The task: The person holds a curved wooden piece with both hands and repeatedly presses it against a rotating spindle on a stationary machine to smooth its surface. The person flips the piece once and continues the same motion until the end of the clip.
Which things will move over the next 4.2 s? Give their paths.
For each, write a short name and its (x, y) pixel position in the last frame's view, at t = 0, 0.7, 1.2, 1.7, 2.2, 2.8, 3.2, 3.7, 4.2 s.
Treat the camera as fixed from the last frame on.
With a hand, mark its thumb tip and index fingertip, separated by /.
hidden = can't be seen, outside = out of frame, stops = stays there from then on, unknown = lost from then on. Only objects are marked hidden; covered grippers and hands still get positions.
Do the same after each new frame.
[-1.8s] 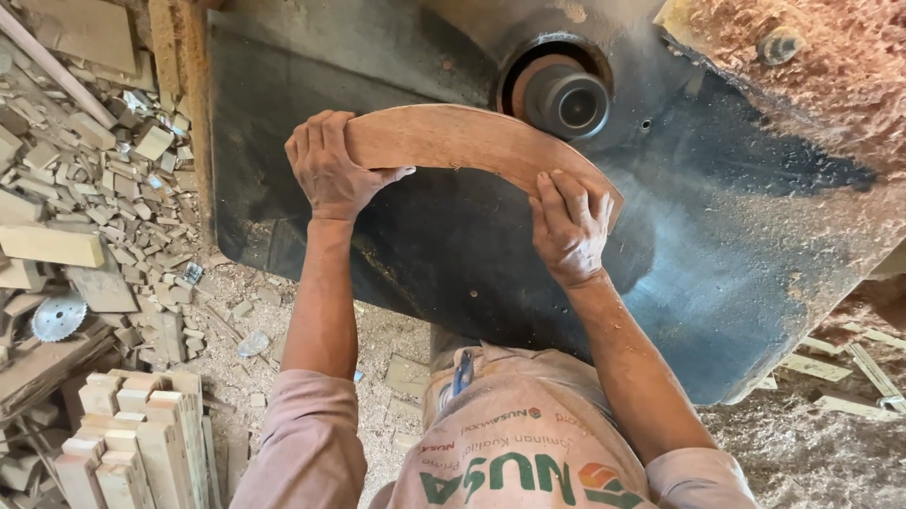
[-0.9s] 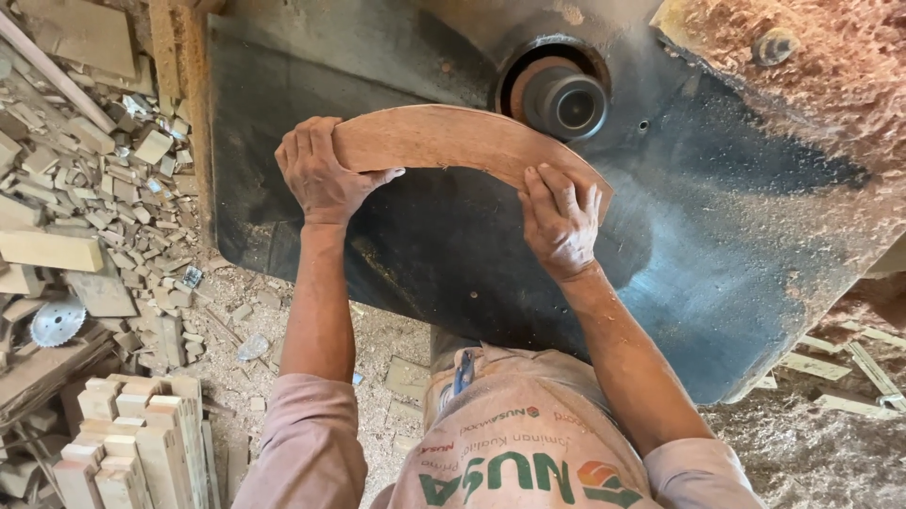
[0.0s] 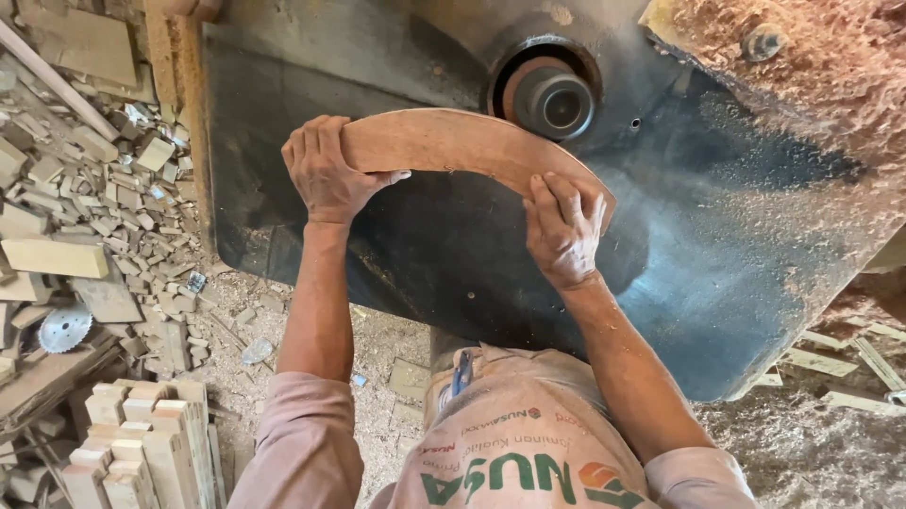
curved wooden piece: (474, 143) (468, 141) (463, 141) (457, 139) (451, 139) (440, 138) stops
left hand: (400, 171)/(348, 123) (396, 171)/(342, 125) (391, 169)/(335, 128) (386, 169)/(329, 131) (381, 170)/(323, 132) (371, 181)/(316, 145) (389, 166)/(331, 139) (391, 159)/(331, 130) (380, 156)/(322, 133)
right hand: (526, 196)/(533, 177) (521, 191)/(525, 173) (516, 189)/(520, 171) (512, 186)/(514, 168) (507, 183)/(508, 167) (495, 180)/(495, 163) (517, 197)/(515, 186) (517, 191)/(517, 178) (513, 188)/(511, 176)

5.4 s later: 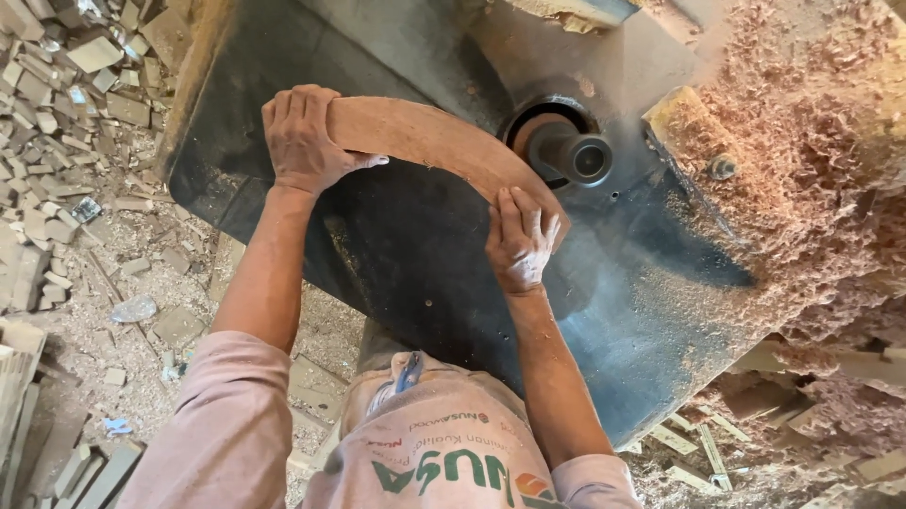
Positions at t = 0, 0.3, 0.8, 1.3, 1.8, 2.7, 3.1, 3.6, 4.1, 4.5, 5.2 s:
curved wooden piece: (447, 141) (445, 140) (442, 138) (448, 146) (453, 143) (441, 136) (436, 134) (433, 133) (397, 219) (440, 274) (435, 286)
left hand: (388, 149)/(331, 102) (385, 145)/(328, 101) (382, 144)/(322, 102) (380, 161)/(334, 106) (377, 155)/(337, 101) (364, 153)/(320, 98) (359, 154)/(314, 98) (358, 155)/(308, 100) (341, 235)/(286, 190) (380, 278)/(333, 235) (344, 267)/(331, 224)
right hand: (498, 204)/(502, 192) (498, 200)/(500, 189) (491, 197)/(496, 183) (490, 208)/(499, 194) (493, 201)/(500, 188) (485, 190)/(491, 177) (483, 189)/(488, 175) (477, 184)/(481, 172) (450, 284)/(461, 261) (504, 354)/(535, 319) (470, 370)/(522, 363)

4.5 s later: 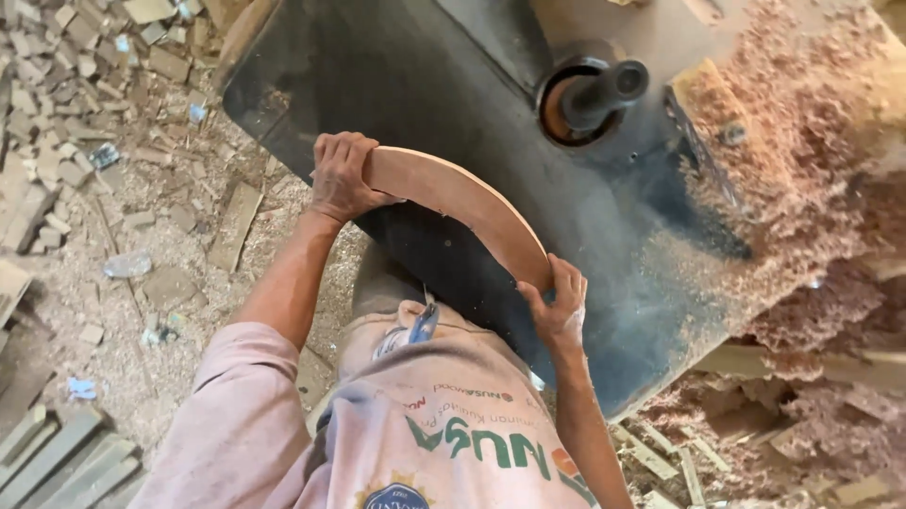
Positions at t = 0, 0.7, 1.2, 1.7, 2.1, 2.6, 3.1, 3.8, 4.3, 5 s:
curved wooden piece: (469, 198) (463, 208) (447, 132) (509, 138) (529, 109) (537, 93) (537, 85) (534, 100) (542, 104) (546, 96)
left hand: (410, 197)/(375, 146) (378, 183)/(378, 129) (374, 88)/(373, 17) (440, 92)/(446, 19) (458, 68)/outside (467, 54)/outside (466, 42)/outside (457, 62)/outside (469, 65)/outside (476, 50)/outside
right hand: (518, 285)/(550, 255) (483, 299)/(533, 297) (433, 260)/(478, 260) (486, 260)/(535, 265) (531, 235)/(576, 234) (545, 222)/(586, 220) (544, 212)/(587, 210) (544, 225)/(585, 222) (552, 228)/(592, 225) (552, 219)/(595, 217)

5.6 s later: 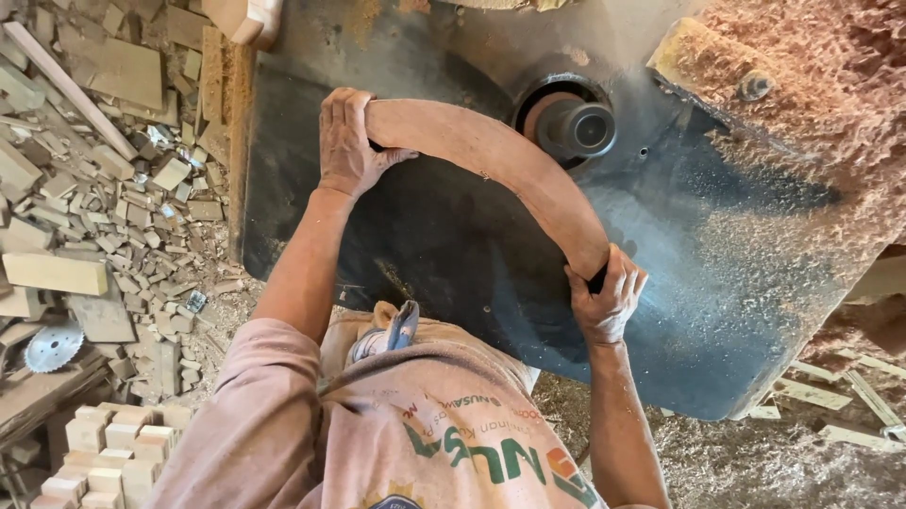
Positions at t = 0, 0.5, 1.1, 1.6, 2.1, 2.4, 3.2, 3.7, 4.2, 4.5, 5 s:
right hand: (567, 266)/(612, 248) (564, 261)/(607, 241) (567, 270)/(616, 249) (569, 265)/(619, 244) (567, 263)/(616, 240) (566, 261)/(615, 238) (561, 256)/(608, 232) (567, 257)/(614, 234) (565, 254)/(611, 231) (561, 250)/(608, 226) (569, 258)/(615, 234)

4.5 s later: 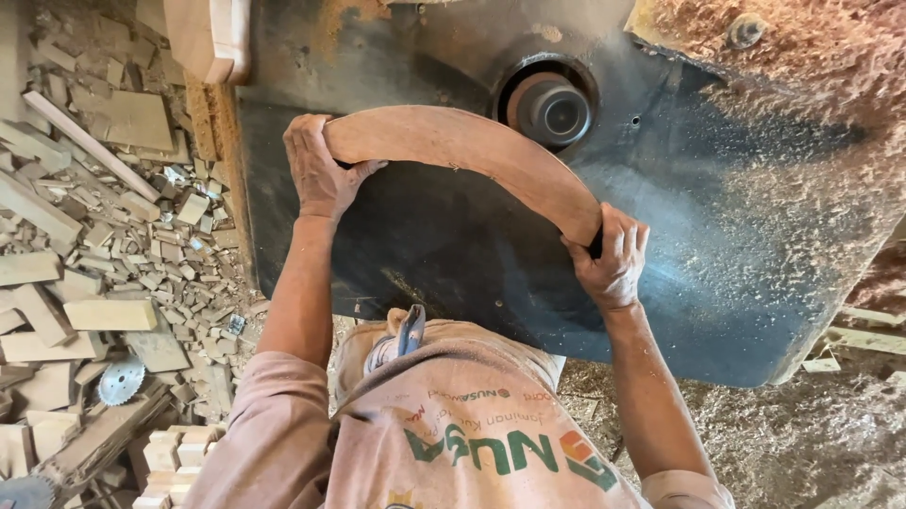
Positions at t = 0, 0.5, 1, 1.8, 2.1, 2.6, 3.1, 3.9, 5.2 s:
curved wooden piece: (477, 143) (487, 151) (488, 148) (456, 138) (440, 181) (488, 234) (511, 202) (527, 175) (514, 164)
left hand: (391, 163)/(328, 121) (396, 170)/(337, 128) (399, 170)/(337, 128) (371, 164)/(306, 128) (356, 209)/(293, 180) (402, 230)/(351, 201) (437, 191)/(400, 137) (439, 169)/(399, 115) (420, 154)/(375, 106)
right hand: (559, 237)/(603, 207) (568, 244)/(611, 214) (568, 242)/(613, 211) (547, 224)/(587, 190) (531, 264)/(570, 226) (559, 328)/(603, 311) (572, 320)/(614, 309) (586, 290)/(633, 272) (577, 276)/(622, 257)

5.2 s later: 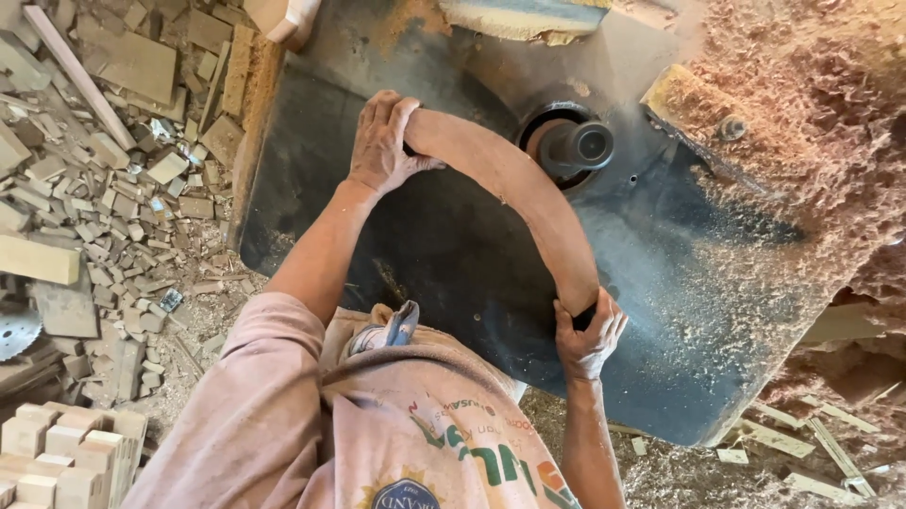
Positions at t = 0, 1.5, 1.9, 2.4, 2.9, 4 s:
left hand: (442, 158)/(416, 105) (460, 169)/(437, 114) (455, 168)/(431, 113) (441, 164)/(414, 109) (457, 172)/(433, 117) (455, 169)/(425, 113)

